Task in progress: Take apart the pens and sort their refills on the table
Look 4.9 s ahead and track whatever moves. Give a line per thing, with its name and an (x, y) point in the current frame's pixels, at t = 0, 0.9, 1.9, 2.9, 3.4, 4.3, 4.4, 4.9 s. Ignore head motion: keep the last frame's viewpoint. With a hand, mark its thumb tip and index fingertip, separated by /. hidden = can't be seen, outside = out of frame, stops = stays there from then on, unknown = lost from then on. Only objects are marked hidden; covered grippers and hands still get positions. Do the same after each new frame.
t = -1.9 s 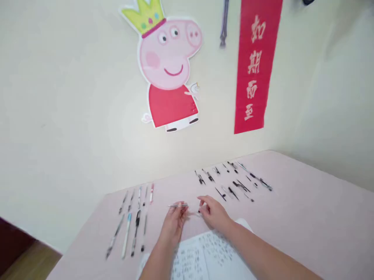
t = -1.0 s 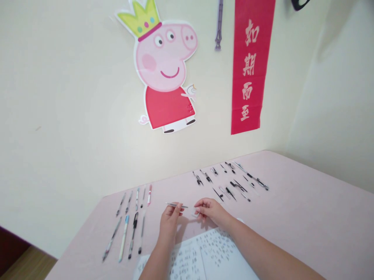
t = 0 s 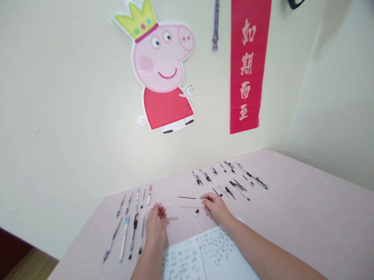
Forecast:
clear pen barrel: (160, 205) (187, 218) (188, 213) hidden hidden hidden hidden (189, 179)
black ink refill: (189, 198) (190, 206) (189, 206) (186, 205) (187, 185) (189, 176) stops
left hand: (157, 203)/(160, 206) (187, 211)/(183, 216) (186, 212)/(187, 215) (189, 213)/(192, 213) stops
right hand: (204, 201)/(200, 199) (204, 207)/(203, 210) (194, 224)/(187, 209) (193, 218)/(185, 212) (189, 193)/(185, 187) (189, 184)/(187, 178) (189, 185)/(186, 178) (191, 212)/(182, 207)

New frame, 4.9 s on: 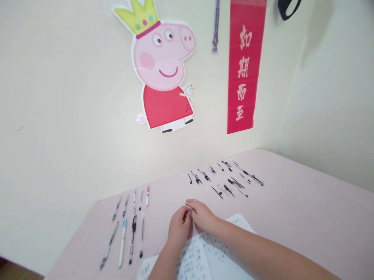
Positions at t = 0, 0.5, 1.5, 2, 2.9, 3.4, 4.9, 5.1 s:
clear pen barrel: (142, 236) (142, 236) hidden hidden (186, 216) stops
small black pen end cap: (141, 254) (141, 254) hidden hidden (165, 232) (164, 235) (161, 236) (161, 236)
left hand: (189, 213)/(193, 215) (190, 218)/(192, 221) (148, 217)/(149, 214) (150, 216)/(152, 211) (190, 215)/(192, 215) (191, 215)/(191, 220) (190, 216)/(191, 215) (189, 217)/(189, 213)
right hand: (192, 211)/(183, 206) (196, 222)/(187, 220) (196, 224)/(185, 215) (196, 224)/(185, 215) (195, 214)/(191, 212) stops

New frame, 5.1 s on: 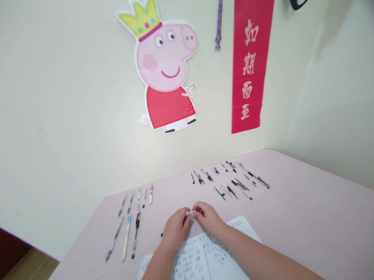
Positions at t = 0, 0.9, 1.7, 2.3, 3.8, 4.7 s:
clear pen barrel: (185, 216) (178, 219) (180, 208) stops
black ink refill: hidden (177, 216) (178, 208) stops
small black pen end cap: (162, 234) (180, 235) (191, 211) (195, 207) stops
left hand: (190, 217)/(191, 213) (180, 203)/(182, 206) (171, 203)/(176, 203) (178, 205)/(179, 203) stops
right hand: (196, 214)/(192, 213) (196, 216)/(192, 216) (196, 204)/(194, 209) (197, 203)/(197, 214) (195, 209)/(195, 210) (195, 204)/(197, 214)

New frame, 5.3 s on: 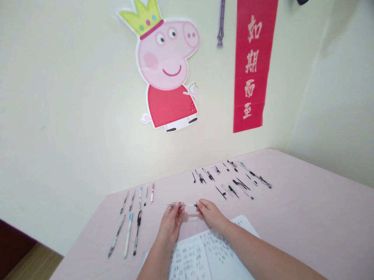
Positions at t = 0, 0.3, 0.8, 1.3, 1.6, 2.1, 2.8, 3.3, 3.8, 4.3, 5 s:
small black pen end cap: (196, 205) (195, 206) (195, 205) (194, 204) (195, 205) (195, 205) (196, 206) (197, 205) (194, 212) stops
right hand: (197, 201)/(198, 211) (195, 206)/(197, 208) (195, 202)/(197, 213) (195, 206)/(196, 206) (197, 201)/(196, 211) (197, 208)/(196, 208) (197, 202)/(198, 212) (199, 207)/(196, 206) (197, 214)/(194, 214) (196, 210)/(194, 206) (196, 211)/(194, 209)

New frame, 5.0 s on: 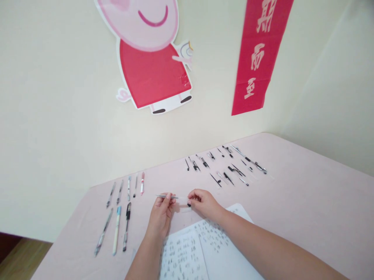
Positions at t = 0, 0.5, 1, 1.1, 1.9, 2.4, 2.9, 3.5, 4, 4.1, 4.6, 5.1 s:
clear pen barrel: (172, 197) (171, 198) (153, 195) (147, 196) (177, 208) (178, 216) (174, 216) (174, 221) (175, 211) (175, 210) (177, 205) (180, 206)
black ink refill: (171, 197) (172, 198) (173, 195) (175, 194) (182, 198) (175, 201) (177, 199) (177, 199) (174, 199) (175, 198) (177, 195) (179, 195)
left hand: (171, 195)/(170, 195) (171, 195)/(169, 195) (153, 193)/(154, 194) (147, 194)/(148, 195) (175, 196)/(175, 200) (176, 203)/(175, 203) unknown
right hand: (189, 202)/(188, 200) (189, 205)/(186, 204) (191, 198)/(190, 200) (192, 196)/(191, 199) (195, 195)/(192, 195) (188, 204)/(185, 203) (189, 211)/(185, 211) (187, 217)/(184, 204) (179, 218)/(172, 202) (180, 212)/(171, 201) (184, 210)/(180, 194) (190, 206)/(190, 203)

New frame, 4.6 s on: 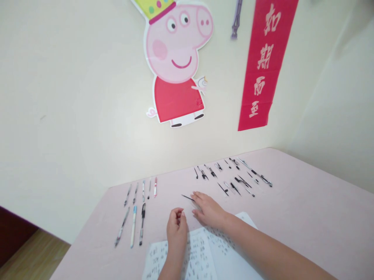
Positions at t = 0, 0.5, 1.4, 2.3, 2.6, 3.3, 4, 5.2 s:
clear pen barrel: (191, 205) (192, 206) hidden hidden hidden hidden (212, 193) (212, 193)
black ink refill: (189, 198) (190, 198) (190, 195) (209, 187) (210, 187) (211, 187) stops
right hand: (194, 212)/(191, 197) (200, 209)/(200, 207) (194, 204)/(187, 199) (214, 203)/(207, 189) (215, 203)/(209, 189) (214, 203)/(209, 189) (199, 210)/(191, 204) (193, 226)/(185, 229)

